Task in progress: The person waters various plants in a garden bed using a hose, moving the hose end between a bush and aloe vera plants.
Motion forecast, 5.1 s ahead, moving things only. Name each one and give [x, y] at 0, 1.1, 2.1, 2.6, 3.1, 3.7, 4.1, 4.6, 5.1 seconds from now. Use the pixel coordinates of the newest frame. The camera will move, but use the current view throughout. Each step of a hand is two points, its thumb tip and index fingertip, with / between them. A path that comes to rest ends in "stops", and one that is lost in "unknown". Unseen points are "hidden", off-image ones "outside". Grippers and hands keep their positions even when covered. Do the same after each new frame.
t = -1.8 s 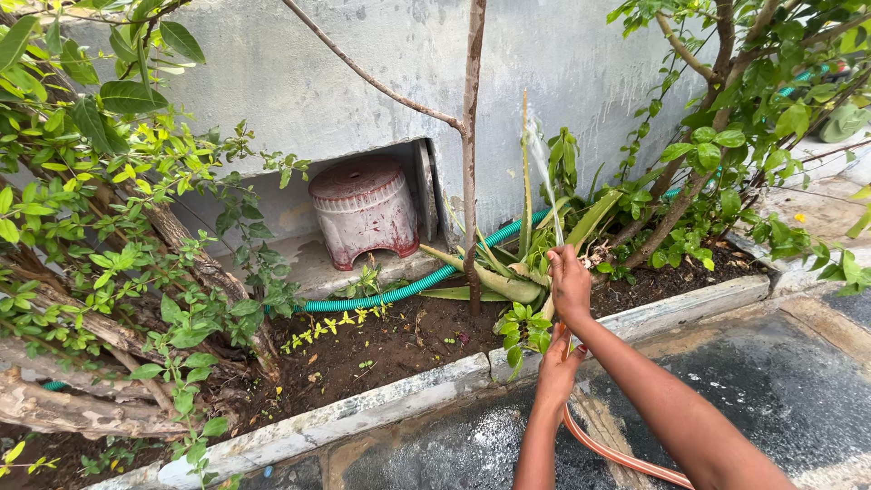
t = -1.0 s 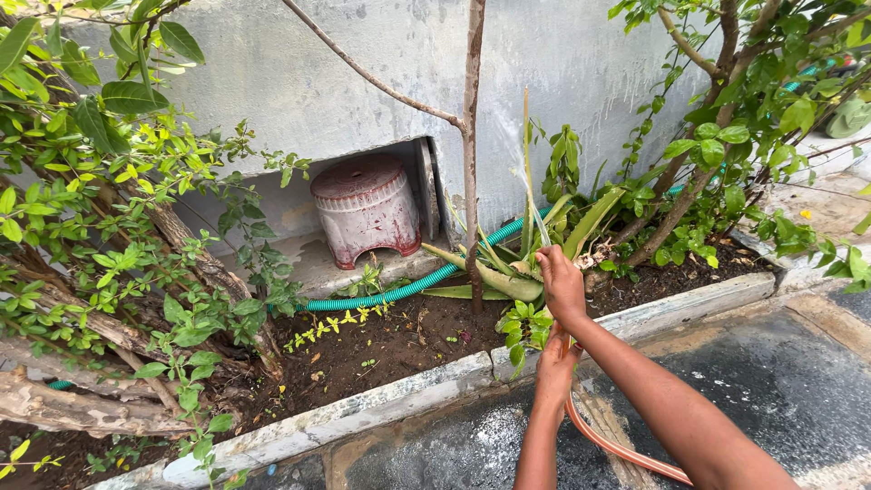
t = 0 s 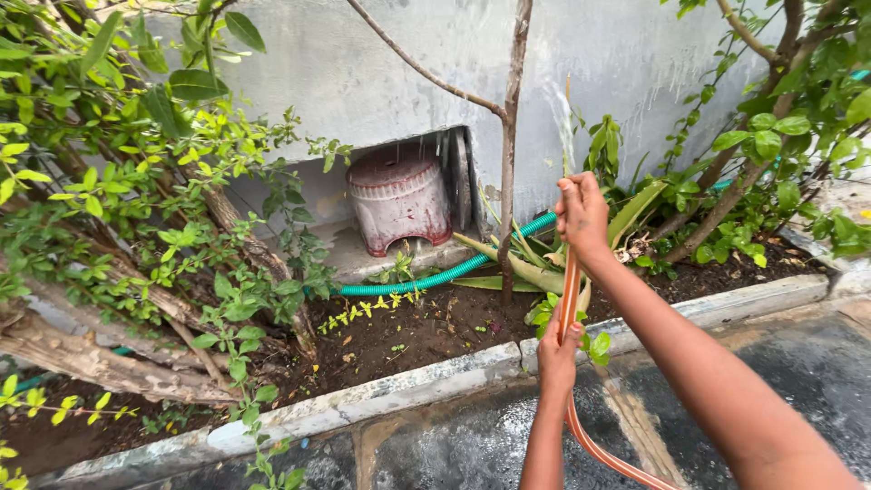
left hand: [577, 323]/[561, 300] [567, 318]/[551, 302] [562, 325]/[559, 312] [564, 336]/[565, 328] [571, 341]/[572, 333] [578, 347]/[578, 344] [584, 352]/[588, 355] [585, 354]/[591, 357] [575, 343]/[577, 343]
right hand: [563, 183]/[561, 188] [529, 181]/[527, 189] [524, 200]/[523, 204] [522, 215]/[522, 220] [520, 226]/[524, 231] [522, 239]/[523, 242] [523, 251]/[530, 258] [529, 255]/[534, 261] [528, 232]/[529, 238]

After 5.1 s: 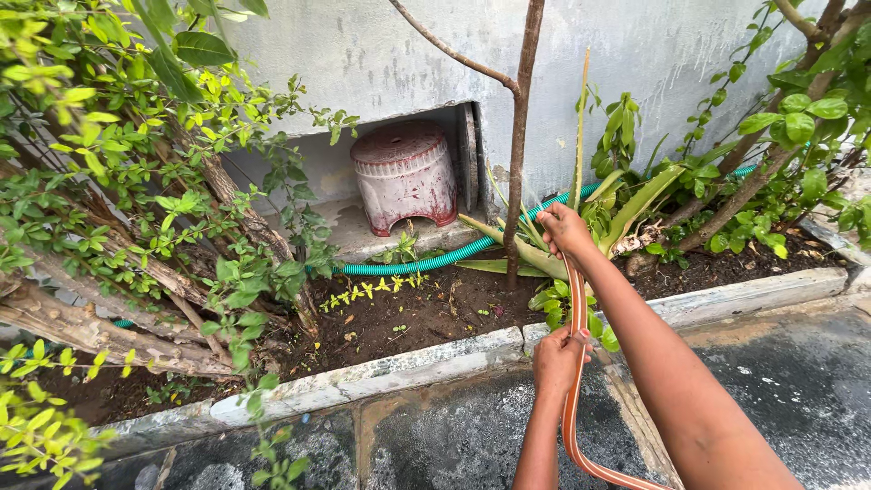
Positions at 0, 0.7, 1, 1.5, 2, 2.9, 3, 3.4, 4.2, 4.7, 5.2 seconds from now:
left hand: [585, 330]/[586, 329] [569, 315]/[567, 303] [594, 318]/[557, 281] [610, 322]/[563, 275] [607, 323]/[565, 276] [606, 328]/[571, 281] [607, 328]/[572, 281] [601, 331]/[568, 285] stops
right hand: [540, 215]/[541, 221] [528, 185]/[527, 189] [540, 165]/[540, 171] [538, 153]/[539, 160] [538, 153]/[538, 158] [541, 161]/[539, 165] [541, 162]/[539, 166] [536, 170]/[534, 174] [537, 175]/[535, 179] [535, 174]/[533, 178] [532, 163]/[529, 169]

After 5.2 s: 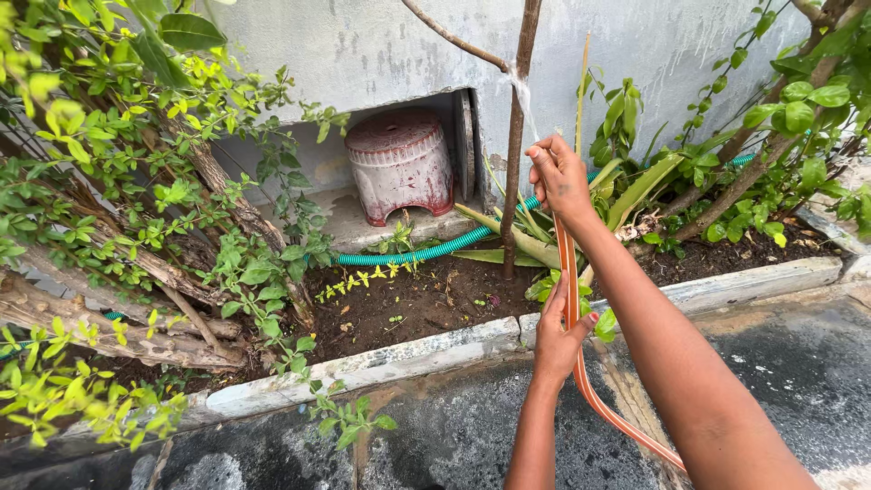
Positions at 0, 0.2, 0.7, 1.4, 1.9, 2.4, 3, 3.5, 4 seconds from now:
left hand: [600, 315]/[564, 271] [601, 314]/[564, 271] [598, 315]/[564, 271] [578, 314]/[561, 293] [567, 317]/[551, 305] [563, 321]/[539, 292] [562, 330]/[546, 308] [563, 329]/[550, 310] [571, 332]/[565, 318]
right hand: [532, 150]/[529, 156] [532, 148]/[530, 154] [539, 153]/[536, 159] [537, 179]/[535, 183] [534, 195]/[533, 201] [529, 215]/[528, 220] [527, 234]/[528, 239] [527, 241]/[529, 247] [536, 252]/[537, 259]

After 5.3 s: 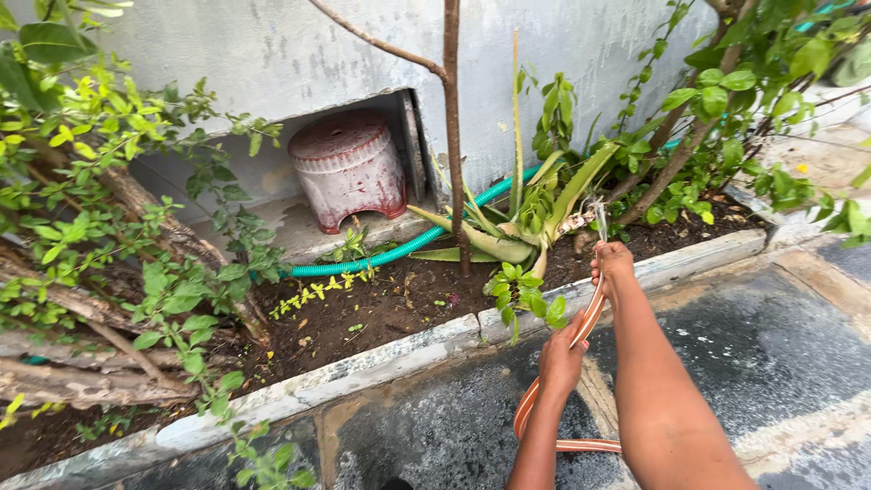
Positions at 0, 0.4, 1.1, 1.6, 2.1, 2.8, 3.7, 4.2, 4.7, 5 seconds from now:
left hand: [586, 343]/[581, 307] [583, 341]/[576, 310] [580, 337]/[571, 310] [574, 339]/[567, 314] [562, 339]/[555, 313] [565, 341]/[557, 316] [554, 337]/[545, 313] stops
right hand: [599, 239]/[597, 248] [599, 243]/[598, 249] [601, 244]/[600, 250] [597, 245]/[594, 251] [587, 243]/[584, 248] [587, 244]/[584, 250] [568, 241]/[567, 244] stops

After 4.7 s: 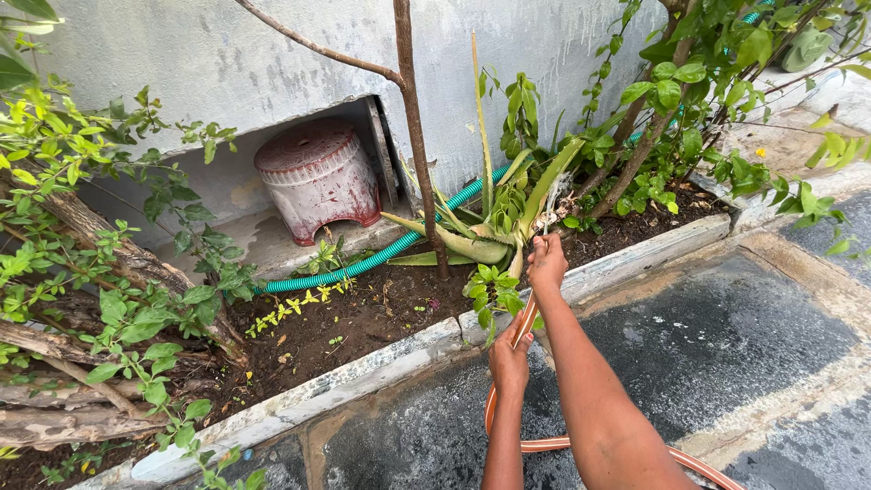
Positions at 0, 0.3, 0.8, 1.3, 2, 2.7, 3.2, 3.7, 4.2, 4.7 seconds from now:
left hand: [530, 335]/[519, 312] [530, 335]/[518, 311] [530, 327]/[517, 302] [532, 323]/[521, 294] [534, 331]/[522, 307] [537, 336]/[525, 311] stops
right hand: [537, 239]/[536, 244] [534, 235]/[533, 242] [535, 227]/[533, 234] [538, 217]/[535, 224] [521, 231]/[520, 236] [507, 240]/[507, 245] [516, 241]/[517, 246] stops

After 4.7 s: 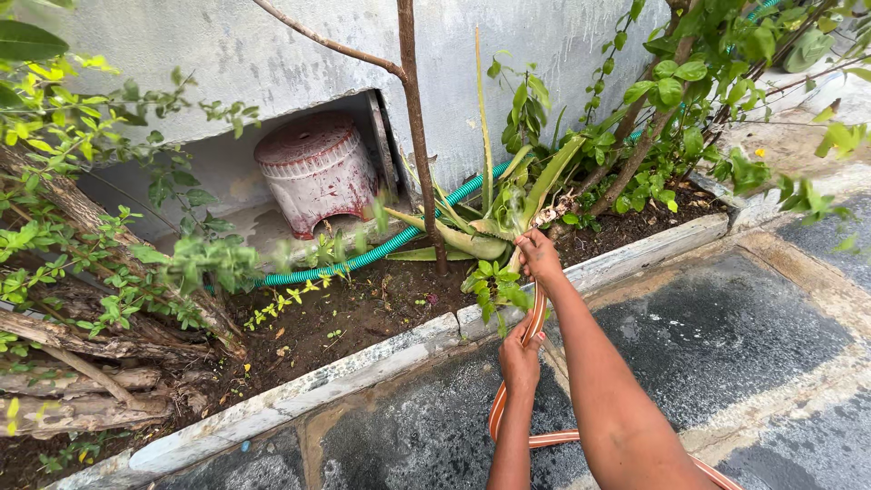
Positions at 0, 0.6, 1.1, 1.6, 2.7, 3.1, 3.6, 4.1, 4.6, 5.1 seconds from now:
right hand: [519, 238]/[518, 243] [520, 238]/[519, 243] [524, 239]/[523, 244] [521, 240]/[521, 246] [530, 238]/[530, 244] [532, 237]/[532, 243] [535, 237]/[535, 243] [538, 237]/[539, 242] [536, 238]/[537, 242] [529, 222]/[527, 231]

